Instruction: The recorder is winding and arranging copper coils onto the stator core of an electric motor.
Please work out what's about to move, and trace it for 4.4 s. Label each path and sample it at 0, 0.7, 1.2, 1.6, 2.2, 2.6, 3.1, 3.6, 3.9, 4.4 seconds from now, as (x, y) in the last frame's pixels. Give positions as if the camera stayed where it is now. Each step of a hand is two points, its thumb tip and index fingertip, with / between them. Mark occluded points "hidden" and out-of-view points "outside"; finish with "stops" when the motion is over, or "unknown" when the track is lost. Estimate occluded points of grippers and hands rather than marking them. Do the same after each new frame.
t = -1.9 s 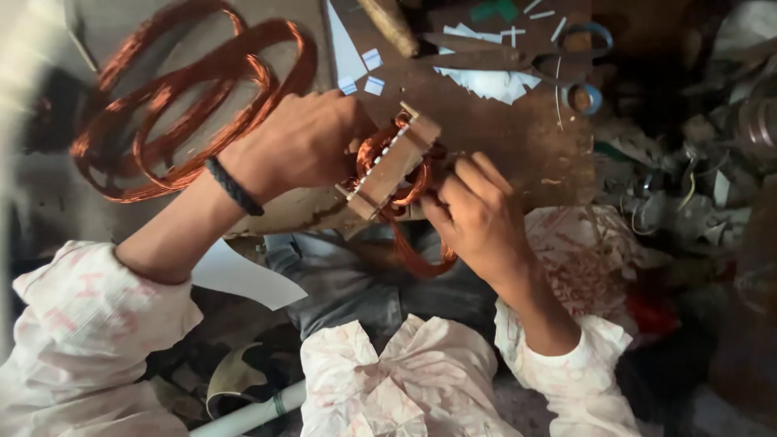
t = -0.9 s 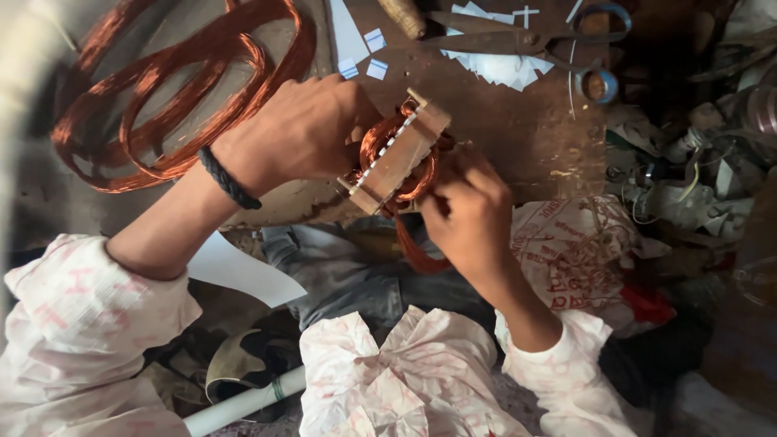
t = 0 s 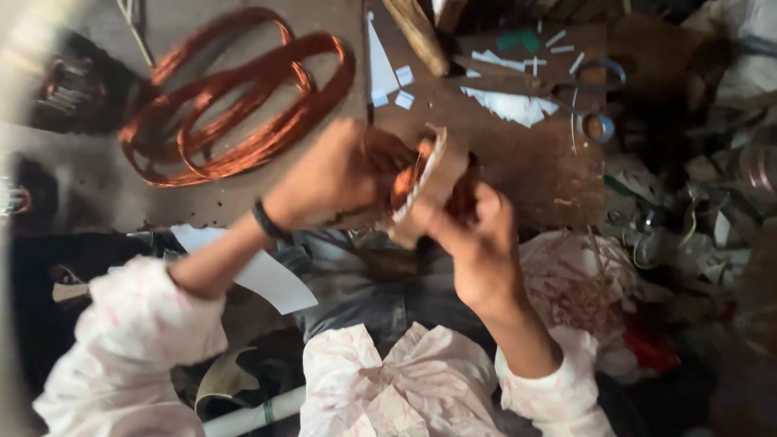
stator core with copper windings: (431, 186) (423, 166) (421, 162) (422, 164) (427, 165) (426, 160) (425, 161) (430, 163) stops
left hand: (403, 184)/(412, 164) (399, 152)/(404, 132) (397, 159)/(405, 130) (393, 161)/(406, 129) (398, 161)/(410, 128) stops
right hand: (422, 201)/(424, 155) (536, 182)/(538, 171) (498, 138)/(499, 172) (484, 182)/(478, 176) (466, 199)/(467, 206) (473, 171)/(476, 152) (472, 173)/(471, 158) (458, 188)/(455, 169) (457, 187)/(450, 172) (462, 186)/(454, 165)

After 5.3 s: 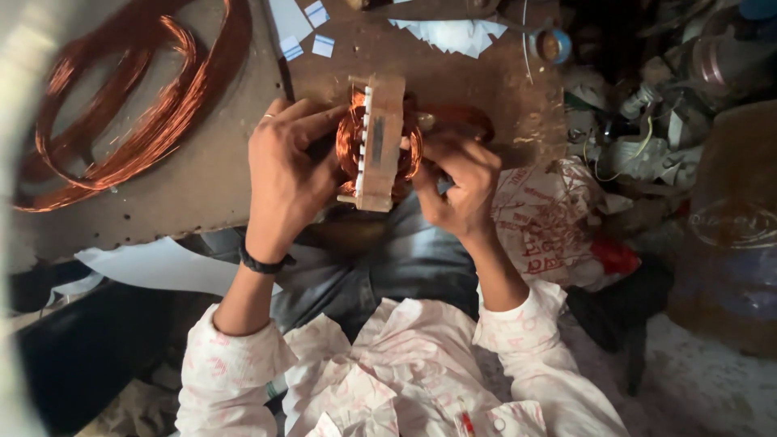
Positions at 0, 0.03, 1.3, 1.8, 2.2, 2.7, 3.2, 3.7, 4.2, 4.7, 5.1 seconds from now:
stator core with copper windings: (380, 142) (380, 144) (373, 149) (372, 154) (372, 150) (365, 153) (371, 150) (366, 153) (367, 150) (372, 151) (370, 156)
left hand: (352, 143)/(351, 105) (352, 144)/(350, 106) (353, 147)/(352, 113) (351, 152)/(350, 112) (338, 156)/(353, 110) (346, 150)/(347, 117) (345, 145)/(350, 116) (345, 147)/(349, 123) (328, 175)/(315, 166) (345, 181)/(362, 166) (330, 161)/(332, 139)
right hand: (416, 161)/(410, 141) (417, 161)/(411, 142) (408, 161)/(404, 153) (418, 162)/(417, 155) (416, 184)/(401, 166) (484, 138)/(462, 86) (494, 142)/(478, 107) (460, 156)/(449, 141) (394, 192)/(403, 177) (427, 150)/(423, 150) (415, 163)/(412, 164)

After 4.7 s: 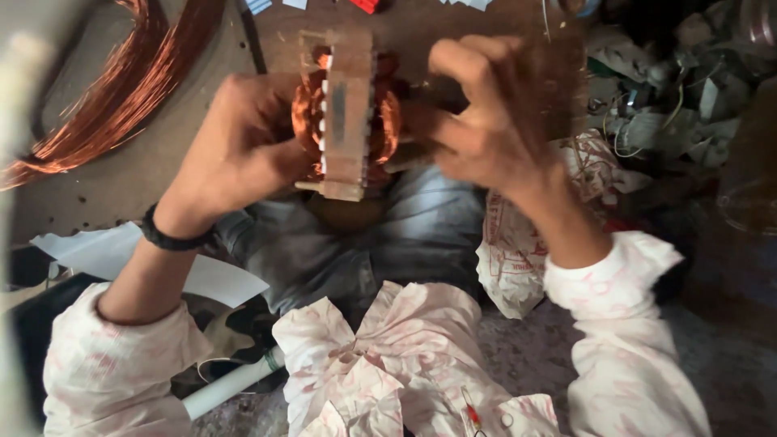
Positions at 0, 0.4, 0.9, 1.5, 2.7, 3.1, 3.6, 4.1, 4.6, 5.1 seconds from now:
stator core with copper windings: (347, 114) (345, 119) (349, 104) (352, 103) (367, 117) (359, 122) (343, 121) (357, 128) (343, 131) (317, 131)
left hand: (312, 147)/(332, 131) (295, 125)/(300, 100) (312, 128)/(332, 94) (293, 116)/(319, 93) (293, 129)/(310, 112) (296, 142)/(301, 126) (304, 132)/(310, 104) (316, 134)/(318, 127) (321, 141)/(332, 124) (295, 141)/(300, 116)
right hand: (413, 114)/(408, 113) (399, 129)/(395, 130) (389, 125)/(387, 100) (395, 127)/(397, 104) (417, 125)/(422, 112) (413, 130)/(405, 115) (409, 132)/(409, 125) (408, 128)/(399, 121) (414, 129)/(400, 114) (405, 137)/(399, 121)

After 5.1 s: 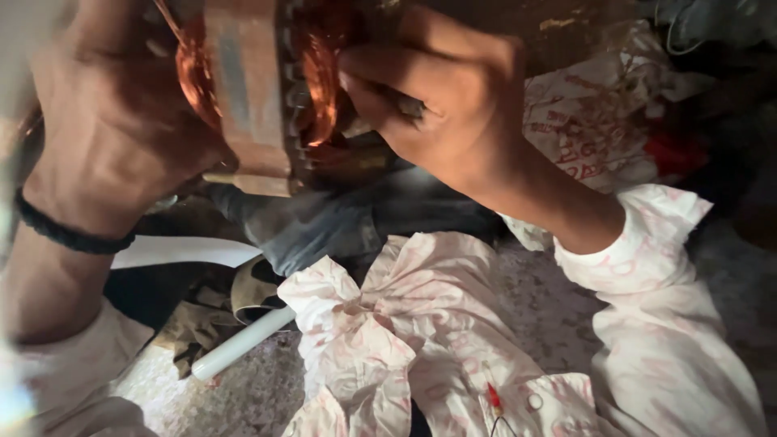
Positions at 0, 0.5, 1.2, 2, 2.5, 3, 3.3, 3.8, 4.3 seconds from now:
stator core with copper windings: (255, 87) (323, 61) (314, 63) (316, 38) (324, 41) (324, 38) (326, 31) (323, 41) outside
small white insulation paper piece: hidden hidden outside (442, 100) hidden hidden hidden hidden hidden
left hand: (238, 102)/(235, 69) (250, 123)/(254, 97) (320, 156)/(254, 94) (315, 144)/(258, 75) (322, 137)/(274, 57) (315, 138)/(277, 53) (319, 138)/(272, 56) (338, 187)/(174, 28) (249, 19)/outside
right hand: (370, 83)/(357, 61) (400, 89)/(395, 89) (446, 56)/outside (469, 80)/(448, 74) (393, 80)/(390, 81) (388, 60)/(390, 57) (378, 59)/(380, 63) (379, 70)/(384, 64) (349, 59)/(361, 59)

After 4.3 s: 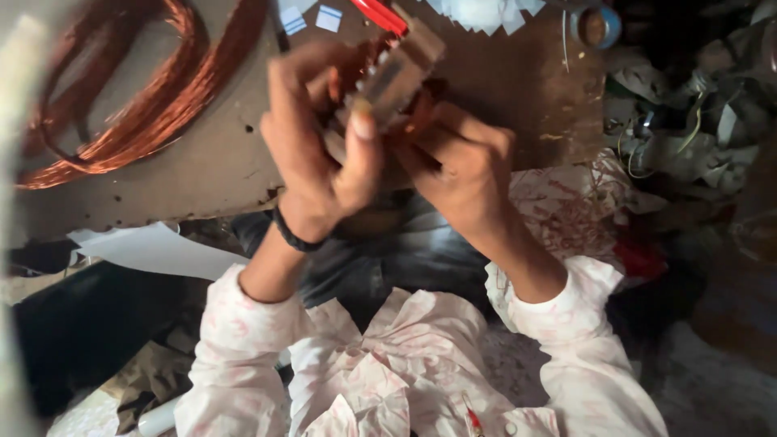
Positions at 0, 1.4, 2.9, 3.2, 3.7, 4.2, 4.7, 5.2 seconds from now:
stator core with copper windings: (386, 85) (383, 81) (395, 72) (395, 76) (402, 86) (338, 121) (357, 131) (360, 113)
left hand: (365, 105)/(327, 46) (437, 104)/(362, 9) (434, 98)/(353, 59) (436, 107)/(348, 72) (442, 112)/(353, 92) (396, 159)/(322, 45) (384, 223)/(318, 58) (336, 204)/(305, 132)
right hand: (399, 135)/(410, 136) (383, 229)/(376, 160) (401, 134)/(401, 134) (374, 149)/(380, 149) (375, 149)/(382, 153) unknown

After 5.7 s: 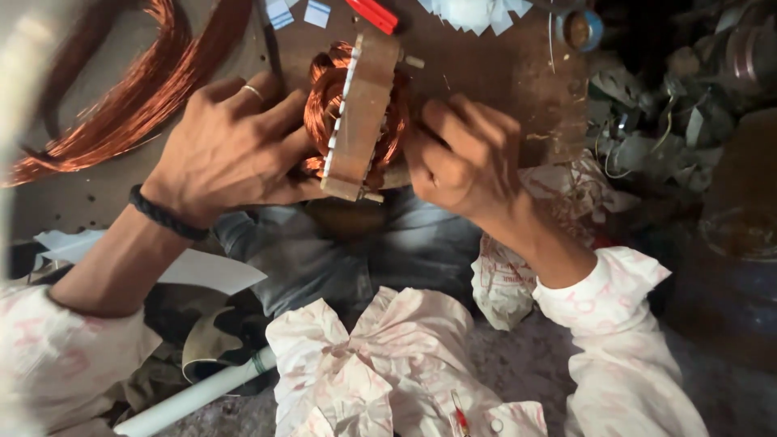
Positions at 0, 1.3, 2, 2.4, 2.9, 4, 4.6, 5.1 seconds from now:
stator core with copper windings: (359, 117) (349, 105) (346, 108) (349, 110) (333, 104) (337, 106) (339, 108) (344, 114)
left hand: (333, 180)/(316, 111) (304, 114)/(313, 92) (325, 110)/(318, 91) (344, 131)/(350, 78) (326, 133)/(342, 86) (335, 118)/(346, 73) (310, 132)/(326, 85) (321, 131)/(337, 89)
right hand: (417, 133)/(416, 138) (397, 116)/(398, 108) (423, 142)/(412, 128) (420, 141)/(389, 133) (417, 138)/(385, 120) (404, 120)/(393, 112) (406, 111)/(419, 113) (398, 114)/(410, 114)

